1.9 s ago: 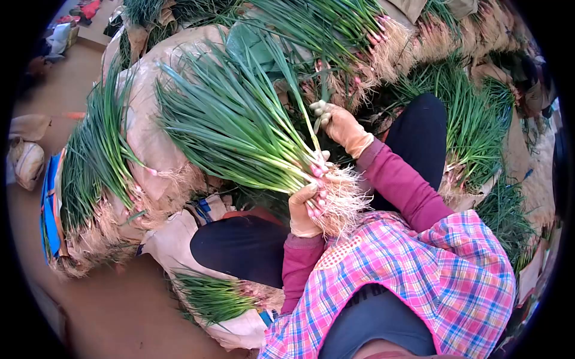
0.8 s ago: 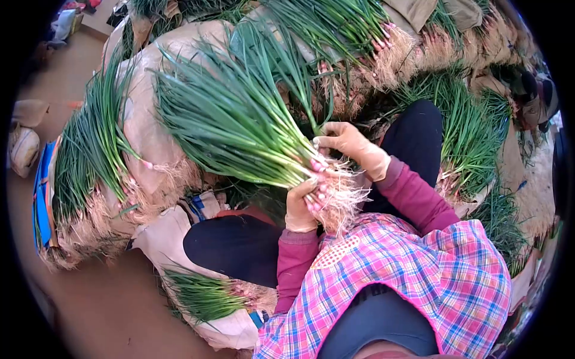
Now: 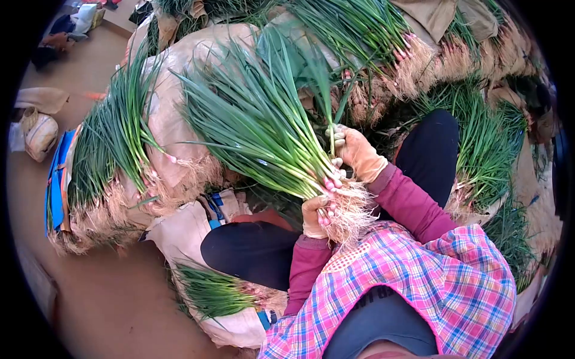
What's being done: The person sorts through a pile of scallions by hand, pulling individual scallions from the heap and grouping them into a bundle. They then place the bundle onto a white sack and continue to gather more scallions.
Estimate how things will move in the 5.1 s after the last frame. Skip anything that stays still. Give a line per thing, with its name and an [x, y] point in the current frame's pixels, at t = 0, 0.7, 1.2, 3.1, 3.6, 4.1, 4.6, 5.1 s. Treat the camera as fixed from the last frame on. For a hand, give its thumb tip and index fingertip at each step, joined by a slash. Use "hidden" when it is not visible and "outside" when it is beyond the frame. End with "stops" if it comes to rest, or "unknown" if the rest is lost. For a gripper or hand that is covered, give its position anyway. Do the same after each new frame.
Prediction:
large scallion bundle: [274, 144] [268, 150] [269, 145] [223, 167] [75, 282] [131, 329] [122, 347] [141, 321]
left hand: [326, 195]/[331, 175] [319, 212]/[332, 181] [321, 213]/[331, 187] [230, 185]/[242, 157] unknown
right hand: [333, 120]/[330, 121] [260, 75]/[256, 67] [261, 53]/[245, 49] [361, 101]/[342, 107] [229, 82]/[227, 73] [252, 91]/[244, 84] [239, 117]/[237, 109] [138, 326]/[138, 312]

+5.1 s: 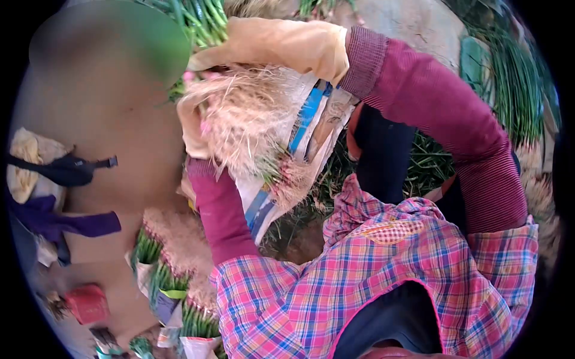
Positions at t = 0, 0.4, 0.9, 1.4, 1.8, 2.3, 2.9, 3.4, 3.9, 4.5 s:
large scallion bundle: [207, 63] [248, 127] [248, 128] [233, 128] [234, 134] [235, 132] [238, 135] [233, 118] [239, 118] [246, 132]
left hand: [212, 84]/[221, 72] [295, 147]/[302, 147] [285, 151]/[262, 149] [278, 152]/[262, 141] [288, 145]/[278, 138] [290, 147]/[280, 138] [288, 145]/[278, 135] [289, 122]/[283, 111] [297, 112]/[294, 100] [287, 126]/[287, 115]
right hand: [204, 55]/[212, 57] [302, 144]/[296, 129] [306, 143]/[304, 124] [273, 116]/[270, 111] [236, 115]/[242, 112] [239, 109]/[243, 109] [239, 110]/[242, 109] [258, 51]/[258, 53] [243, 71]/[242, 72] [402, 110]/[400, 98]

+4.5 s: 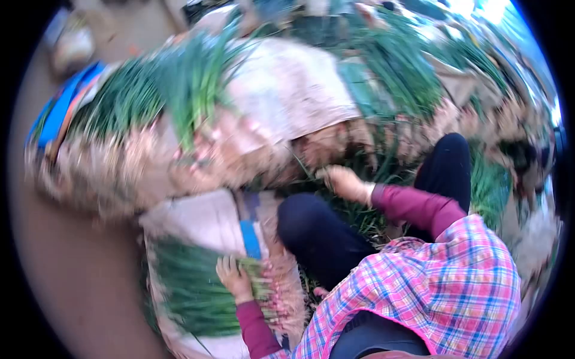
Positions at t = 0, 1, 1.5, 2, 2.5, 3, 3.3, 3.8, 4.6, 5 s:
large scallion bundle: [211, 292] [246, 280] stops
small scallion bundle: hidden hidden [394, 125] [393, 115] [395, 125] [389, 116] [372, 99] [370, 117] [351, 124] [354, 117]
left hand: [241, 263]/[234, 253] [425, 155]/[421, 146] [403, 158]/[404, 153] [406, 141]/[404, 137] [402, 149]/[401, 147] [393, 140]/[391, 133] [383, 134]/[376, 124] [380, 142]/[380, 139] [359, 148]/[359, 145] [366, 143]/[364, 138]
right hand: [332, 184]/[325, 176] [429, 115]/[426, 118] [402, 143]/[399, 141] [416, 132]/[417, 132] [404, 137]/[396, 137] [409, 138]/[410, 134] [403, 162]/[403, 160] [396, 148]/[385, 145] [406, 151]/[401, 154] [386, 181]/[384, 180]

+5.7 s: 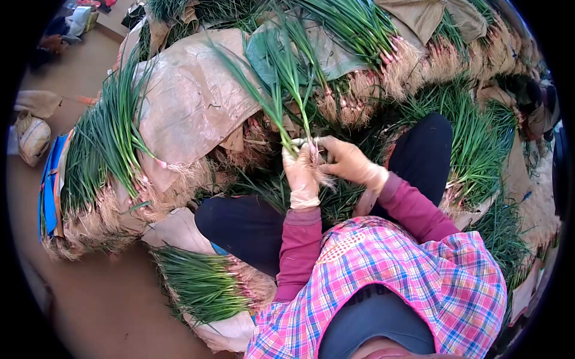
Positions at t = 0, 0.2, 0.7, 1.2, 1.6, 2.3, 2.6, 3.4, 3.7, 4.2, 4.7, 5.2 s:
small scallion bundle: [283, 117] [288, 111] [279, 114] [250, 119] [252, 118] [282, 110] [277, 112] [297, 106] [249, 108] [252, 120] [247, 123] [254, 120]
loose bunch of scallions: [355, 27] [355, 27] [355, 27] [355, 27] [355, 27] [355, 27] [355, 27] [355, 27] [355, 27] [338, 22] [311, 36] [311, 49]
single scallion: hidden hidden hidden [317, 53] [322, 51] [469, 85] hidden hidden hidden hidden hidden hidden
left hand: [306, 142]/[300, 137] [304, 141]/[304, 140] [304, 146]/[302, 147] [278, 152]/[275, 144] [295, 143]/[295, 135] [316, 138]/[315, 132] [315, 136]/[314, 126] [332, 146]/[326, 142] [311, 147]/[303, 142] [302, 144]/[293, 132] [304, 143]/[307, 131] [311, 142]/[312, 137]
right hand: [323, 151]/[322, 143] [321, 127]/[315, 118] [321, 112]/[319, 117] [302, 138]/[305, 134] [334, 67]/[337, 66] [461, 117]/[454, 116] [419, 129]/[417, 126] [332, 123]/[324, 125] [349, 97]/[353, 87] [361, 73]/[353, 54] [344, 56]/[354, 53] [322, 108]/[322, 110]

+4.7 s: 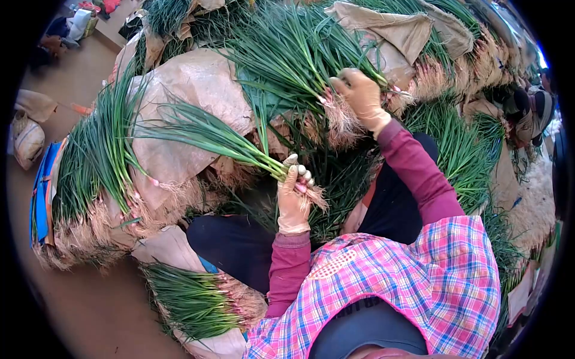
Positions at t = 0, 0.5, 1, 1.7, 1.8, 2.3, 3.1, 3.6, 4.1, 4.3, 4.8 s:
small scallion bundle: [238, 146] [245, 143] [269, 140] [271, 141] [273, 139] [271, 146] [258, 141] [247, 148] [254, 149] [239, 156] [249, 151]
left hand: [292, 165]/[295, 154] [299, 165]/[300, 160] [311, 174]/[312, 169] [305, 172]/[315, 168] [304, 170]/[315, 169] [308, 178]/[316, 183] [299, 168]/[299, 164] [289, 169]/[288, 164] [298, 173]/[294, 170] [282, 177]/[276, 166] [292, 169]/[293, 167]
right hand: [332, 80]/[342, 77] [310, 131]/[310, 133] [306, 148]/[298, 149] [311, 147]/[302, 152] [310, 149]/[300, 153] [313, 161]/[311, 167] [311, 160]/[314, 162] [294, 141]/[297, 143] [302, 145]/[296, 147] [301, 166]/[300, 165] [296, 154]/[288, 152]

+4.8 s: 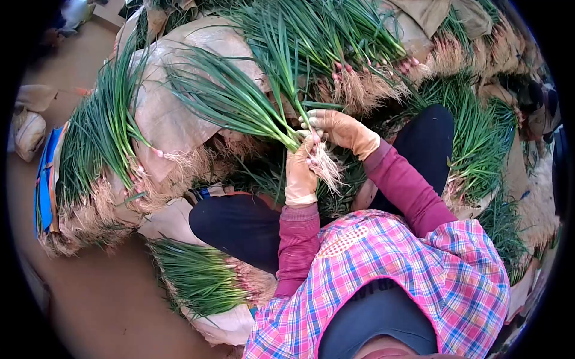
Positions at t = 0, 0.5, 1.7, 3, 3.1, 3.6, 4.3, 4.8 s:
single scallion: hidden hidden [289, 117] [151, 107] stops
single scallion: hidden hidden hidden [287, 87] [293, 87] [466, 126] hidden hidden
left hand: [307, 134]/[308, 132] [320, 147]/[314, 143] [313, 147]/[309, 146] [310, 138]/[307, 131] [311, 140]/[309, 134] [308, 138]/[304, 129] [319, 134]/[317, 129] [323, 141]/[315, 136]
right hand: [311, 119]/[302, 117] [310, 112]/[309, 108] [335, 129]/[337, 131] [298, 118]/[300, 117] [298, 117]/[297, 117] [459, 131]/[463, 127] [328, 108]/[323, 108] [330, 103]/[327, 106]

